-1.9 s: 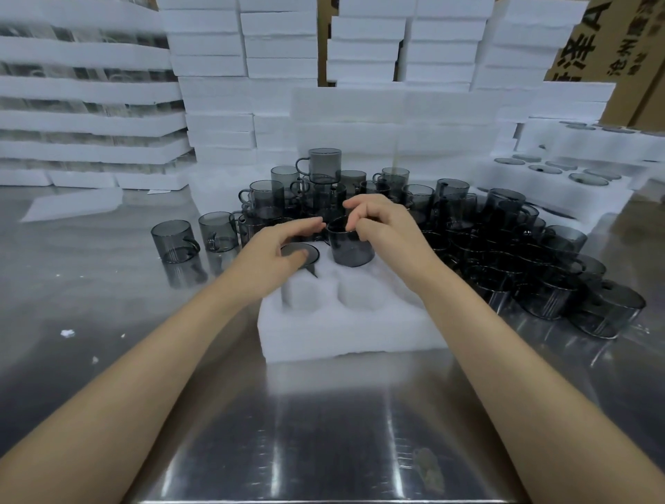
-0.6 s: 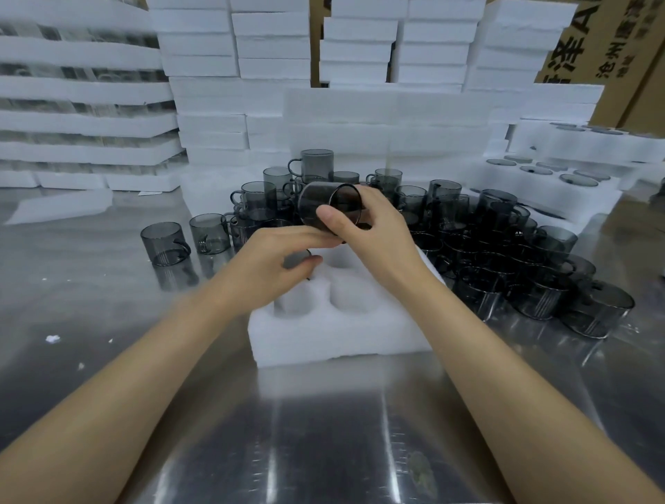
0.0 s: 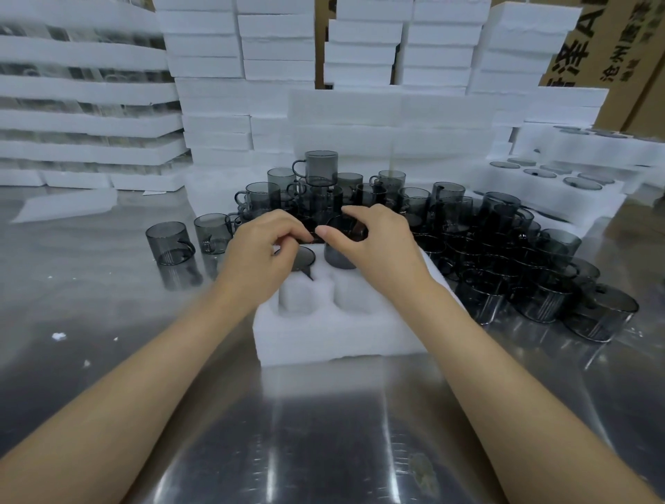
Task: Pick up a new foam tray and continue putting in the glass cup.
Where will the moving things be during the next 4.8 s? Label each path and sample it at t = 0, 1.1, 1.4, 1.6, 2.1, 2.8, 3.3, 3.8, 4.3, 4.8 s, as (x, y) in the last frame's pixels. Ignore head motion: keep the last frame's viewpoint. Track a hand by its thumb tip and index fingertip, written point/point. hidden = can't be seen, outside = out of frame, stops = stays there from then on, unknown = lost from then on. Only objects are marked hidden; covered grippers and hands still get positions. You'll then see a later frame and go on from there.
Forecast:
smoky glass cup: (344, 242) (336, 258) (336, 257) (344, 256) stops
smoky glass cup: (263, 198) (262, 198) (251, 194) (253, 176) (328, 196) (373, 191) (395, 242) (394, 245) (390, 255) (388, 254)
left hand: (283, 237)/(309, 237) (261, 210)/(258, 183) (252, 212)/(260, 188) (253, 194)/(265, 172) (311, 212)/(324, 213) (321, 234)/(325, 220) (321, 229)/(321, 222) (321, 226)/(321, 224) (309, 210)/(308, 213) (200, 236)/(171, 233)
right hand: (318, 225)/(343, 203) (316, 257)/(324, 233) (315, 257)/(322, 235) (325, 238)/(322, 221) (331, 207)/(336, 187) (365, 193)/(390, 152) (388, 243)/(373, 202) (381, 235)/(371, 205) (363, 232)/(363, 208) (356, 253)/(366, 231)

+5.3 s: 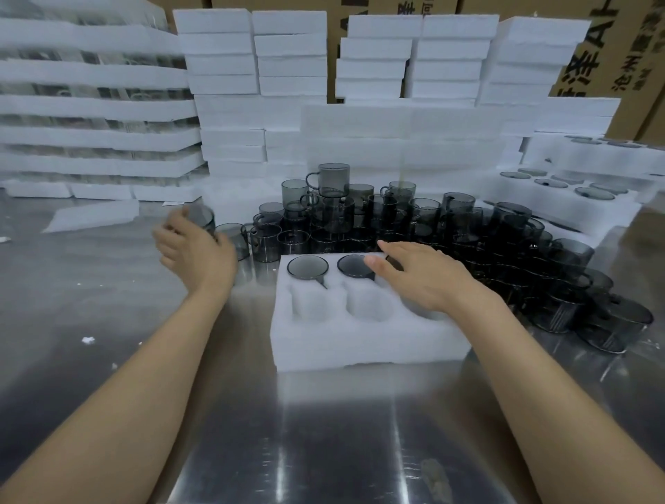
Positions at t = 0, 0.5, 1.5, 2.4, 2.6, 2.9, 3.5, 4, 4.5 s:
smoky glass cup: (194, 223) (335, 223) (325, 268) (305, 300) (306, 302) (302, 311) (307, 305) stops
smoky glass cup: (233, 241) (233, 241) (233, 241) (231, 241) (230, 240) (229, 240) (234, 218) (331, 222) (337, 214)
left hand: (210, 231)/(178, 214) (341, 249)/(335, 189) (317, 208)/(343, 241) (251, 224)/(259, 217) (243, 239)/(235, 222) (247, 247)/(240, 229) (238, 218)/(240, 217) (330, 241)/(327, 224) (316, 216)/(316, 185)
right hand: (369, 255)/(378, 238) (337, 248)/(350, 190) (308, 284)/(332, 265) (297, 311)/(328, 317) (295, 291)/(293, 298) (282, 348)/(268, 279) (332, 233)/(318, 214) (347, 224)/(347, 200) (346, 229)/(355, 184)

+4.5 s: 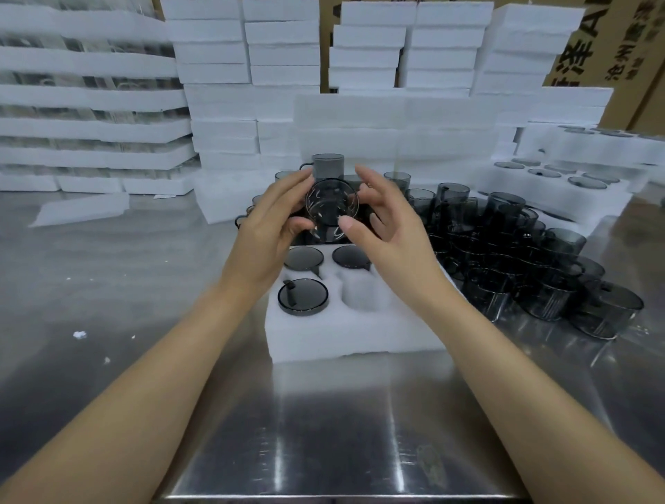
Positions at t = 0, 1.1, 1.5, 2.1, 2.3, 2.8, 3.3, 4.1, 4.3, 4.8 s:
smoky glass cup: (331, 204) (363, 280) (363, 282) (364, 287) (361, 293) stops
smoky glass cup: (261, 235) (261, 235) (261, 235) (260, 235) (260, 236) (253, 241) (327, 192) (426, 257) (422, 274) (421, 280)
left hand: (311, 206)/(310, 175) (255, 213)/(266, 210) (239, 224)/(246, 216) (257, 242)/(252, 222) (258, 244)/(253, 223) (252, 242)/(244, 235) (324, 216)/(315, 152) (278, 233)/(291, 216) (259, 234)/(273, 219) (266, 237)/(280, 225)
right hand: (341, 219)/(350, 173) (354, 293)/(356, 293) (349, 293)/(327, 248) (362, 303)/(335, 266) (360, 317)/(331, 284) (353, 278)/(331, 256) (348, 228)/(353, 166) (423, 235)/(400, 231) (408, 263)/(395, 251) (423, 282)/(398, 254)

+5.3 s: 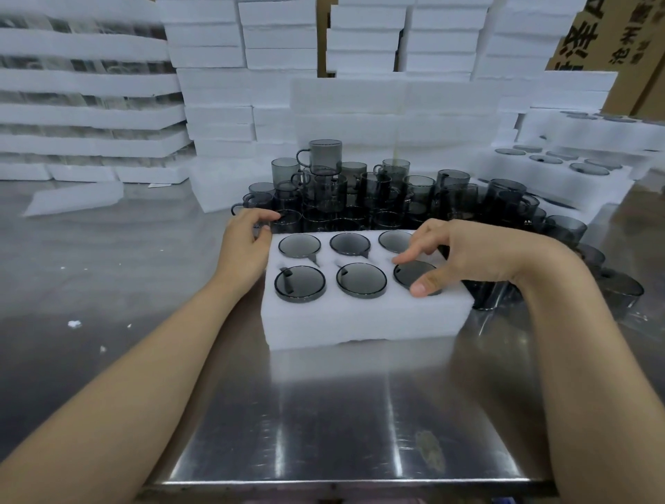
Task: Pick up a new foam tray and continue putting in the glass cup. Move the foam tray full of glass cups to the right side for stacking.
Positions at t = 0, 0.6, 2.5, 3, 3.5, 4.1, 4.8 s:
white foam tray: (364, 290) (364, 290) hidden (567, 141) stops
white foam tray: (234, 180) (234, 180) (234, 180) (234, 180) (240, 178) (216, 164) (391, 179)
left hand: (263, 225)/(279, 214) (289, 238)/(295, 235) (293, 212)/(292, 201) (282, 207)/(280, 196) (213, 218)/(191, 192) (216, 195)/(204, 188) (348, 225)/(325, 208)
right hand: (413, 296)/(389, 270) (406, 250)/(410, 233) unknown

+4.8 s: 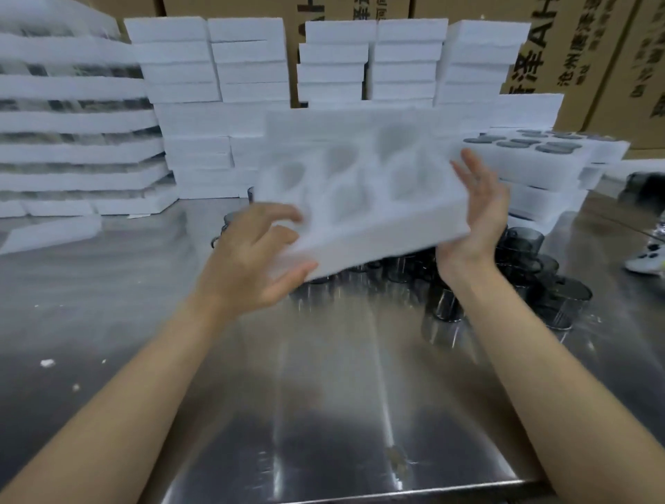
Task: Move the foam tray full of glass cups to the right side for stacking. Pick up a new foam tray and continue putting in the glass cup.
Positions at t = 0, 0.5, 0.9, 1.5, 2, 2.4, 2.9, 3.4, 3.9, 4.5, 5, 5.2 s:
white foam tray: (359, 203) (349, 257) (340, 306) (345, 319) (349, 316) (346, 317) (350, 311) (346, 312) (346, 312) (347, 311) (341, 306) (344, 315)
smoky glass cup: (313, 249) (313, 249) (313, 249) (313, 249) (318, 247) (317, 246) (329, 212) (299, 252) (301, 259) (301, 266) (312, 270) (312, 270)
left hand: (314, 250)/(293, 236) (194, 185)/(268, 245) unknown
right hand: (481, 172)/(455, 156) (427, 231)/(433, 238) (377, 260)/(389, 271) (384, 199)/(371, 211) (330, 252)/(311, 235) (324, 242)/(323, 253) (345, 209)/(347, 221) (323, 246)/(311, 246) (322, 257)/(314, 254) (326, 260)/(304, 255) (447, 280)/(441, 273) (430, 284)/(431, 273)

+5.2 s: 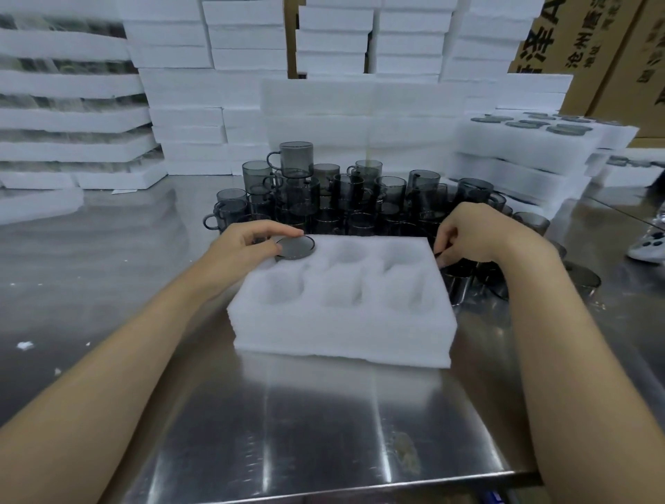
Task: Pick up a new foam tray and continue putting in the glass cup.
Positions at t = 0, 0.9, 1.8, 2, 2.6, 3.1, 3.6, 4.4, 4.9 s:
white foam tray: (345, 298) (367, 299) stops
smoky glass cup: (457, 279) (365, 209) (363, 237) (367, 226) (362, 250) (358, 256) (362, 251) stops
smoky glass cup: (254, 227) (254, 227) (254, 227) (254, 227) (254, 227) (257, 234) (278, 184) (327, 213) (382, 188)
left hand: (279, 246)/(301, 231) (296, 244)/(318, 233) (299, 243)/(319, 232) (298, 243)/(320, 232) (292, 232)/(314, 225) (251, 239)/(253, 232) (277, 201)/(284, 197) (321, 235)/(306, 220) (297, 224)/(306, 189)
right hand: (435, 267)/(437, 257) (388, 199)/(386, 191) (345, 228)/(364, 211) (357, 228)/(350, 197) (350, 231)/(331, 211) (335, 251)/(326, 233) (358, 210)/(342, 185) (341, 242)/(327, 181) (392, 188)/(380, 173)

